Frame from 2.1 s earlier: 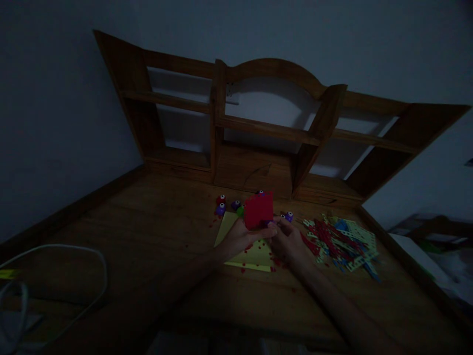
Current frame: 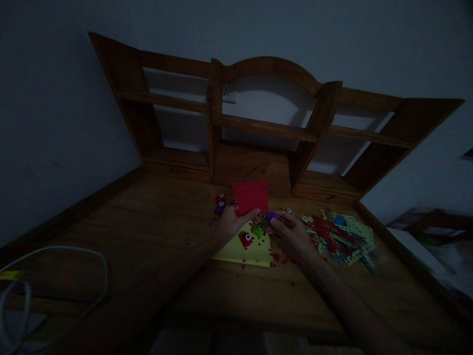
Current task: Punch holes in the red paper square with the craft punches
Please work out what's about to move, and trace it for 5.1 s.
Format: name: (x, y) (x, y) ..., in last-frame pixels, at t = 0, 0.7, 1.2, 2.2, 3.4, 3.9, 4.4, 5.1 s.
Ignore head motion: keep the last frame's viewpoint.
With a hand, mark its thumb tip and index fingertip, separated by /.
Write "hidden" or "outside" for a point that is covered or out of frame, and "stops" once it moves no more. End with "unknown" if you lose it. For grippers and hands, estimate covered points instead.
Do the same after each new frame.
purple craft punch: (272, 217) (271, 218) (272, 218) (272, 218) hidden (292, 215) (274, 219) (271, 221)

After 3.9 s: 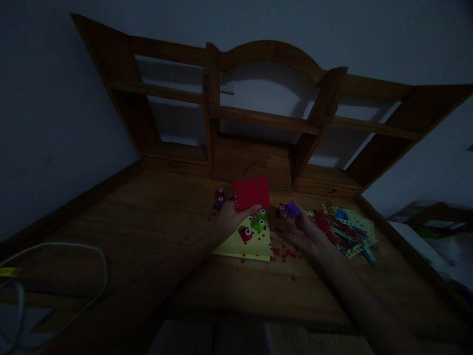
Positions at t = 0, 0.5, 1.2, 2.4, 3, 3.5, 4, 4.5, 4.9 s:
red paper square: (251, 193) (250, 194) (253, 195) (257, 199) (257, 200) (257, 202) (261, 199) (256, 206) (255, 203)
purple craft punch: (293, 209) (274, 214) (271, 215) (269, 217) (269, 218) (271, 219) (274, 218) (269, 222) (268, 220)
left hand: (258, 206)/(258, 211) (258, 205)/(258, 209) (259, 208)/(258, 209) (262, 215)/(262, 215) (261, 215)/(260, 216) (266, 217)/(265, 212) unknown
right hand: (294, 202)/(284, 213) (271, 222)/(274, 211) (270, 226)/(272, 214) (274, 218)/(271, 217) (274, 220)/(272, 218) (274, 220)/(275, 220) (277, 219)/(274, 214) (271, 227)/(271, 221) (270, 223)/(269, 218)

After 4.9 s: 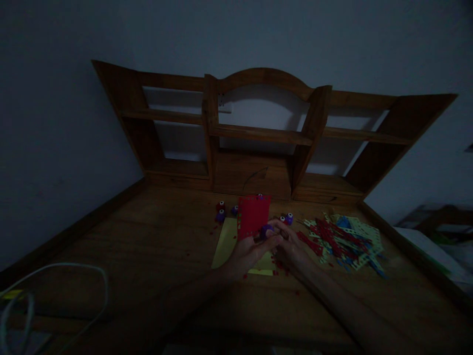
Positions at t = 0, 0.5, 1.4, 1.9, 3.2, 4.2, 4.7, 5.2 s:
red paper square: (253, 215) (251, 211) (246, 203) (240, 202) (252, 214) (251, 197) (251, 198) (248, 195)
purple craft punch: (267, 232) (263, 233) (280, 221) (281, 221) (269, 230) hidden hidden (273, 242)
red craft punch: (246, 248) (246, 248) (246, 248) (246, 248) (246, 248) (246, 248) (247, 250) (274, 217)
right hand: (269, 235)/(268, 230) (266, 236)/(260, 230) (285, 215)/(275, 221) (286, 214)/(277, 222) (268, 232)/(265, 226) (255, 254)/(250, 238) (249, 259)/(244, 251) (275, 222)/(274, 213)

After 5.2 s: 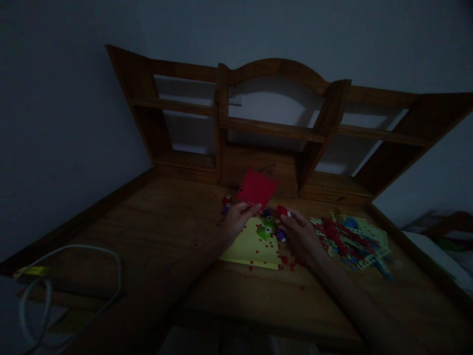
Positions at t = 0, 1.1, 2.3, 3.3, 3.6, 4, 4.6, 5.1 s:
red paper square: (256, 189) (260, 194) (271, 203) (274, 207) (276, 210) stops
red craft punch: (283, 213) (275, 218) (279, 225) (279, 230) (279, 230) (276, 231) (275, 233) (275, 236)
left hand: (259, 206)/(260, 210) (264, 210)/(265, 217) (266, 215)/(266, 226) (269, 218)/(265, 228) (269, 219)/(266, 228) (272, 223)/(264, 233) (272, 221)/(267, 234) (274, 223)/(268, 237)
right hand: (283, 218)/(282, 209) (280, 222)/(276, 213) (276, 234)/(273, 224) (275, 239)/(275, 235) (275, 237)/(277, 237) (279, 230)/(277, 234) (276, 229)/(269, 235) (276, 230)/(271, 237)

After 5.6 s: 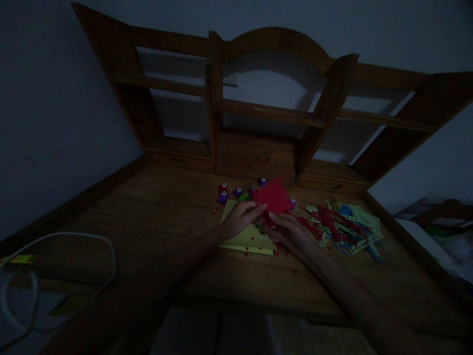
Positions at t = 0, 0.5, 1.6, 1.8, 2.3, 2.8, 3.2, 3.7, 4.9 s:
red paper square: (272, 198) (270, 198) (265, 196) (262, 194) (265, 193) (262, 188) (248, 182) (233, 177) (255, 187)
red craft punch: (271, 221) (273, 216) (276, 214) (280, 209) (295, 202) (294, 202) (294, 202) (283, 205) (268, 213)
left hand: (267, 206)/(261, 220) (265, 206)/(257, 218) (264, 203)/(256, 217) (263, 201)/(255, 215) (263, 201)/(255, 216) (259, 196)/(256, 212) (253, 192)/(253, 195) (244, 189)/(245, 187) (263, 200)/(264, 199)
right hand: (271, 215)/(268, 221) (275, 210)/(269, 215) (278, 206)/(272, 213) (284, 202)/(277, 209) (302, 193)/(291, 202) unknown

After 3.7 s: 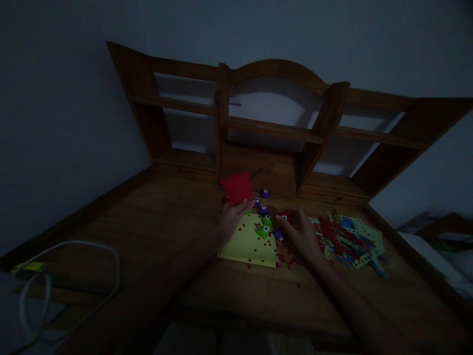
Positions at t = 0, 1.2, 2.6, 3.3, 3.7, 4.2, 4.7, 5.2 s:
red paper square: (237, 188) (258, 198) (258, 198) (254, 195) (257, 194) (249, 195) (252, 198) (263, 201)
red craft punch: (285, 217) (271, 225) stops
green craft punch: (262, 231) (262, 231) (262, 231) (262, 232) (282, 214) (289, 209) (296, 216) (289, 220)
left hand: (248, 200)/(248, 198) (266, 212)/(267, 211) (256, 202)/(264, 208) (255, 202)/(253, 203) (256, 206)/(257, 207) (250, 203)/(250, 210) (253, 205)/(253, 212) (260, 209)/(258, 219)
right hand: (281, 219)/(285, 212) (276, 221)/(273, 221) (295, 213)/(286, 218) (264, 239)/(263, 228) (281, 219)/(283, 212) (293, 211)/(288, 210) (287, 215)/(281, 216) (281, 221)/(284, 211)

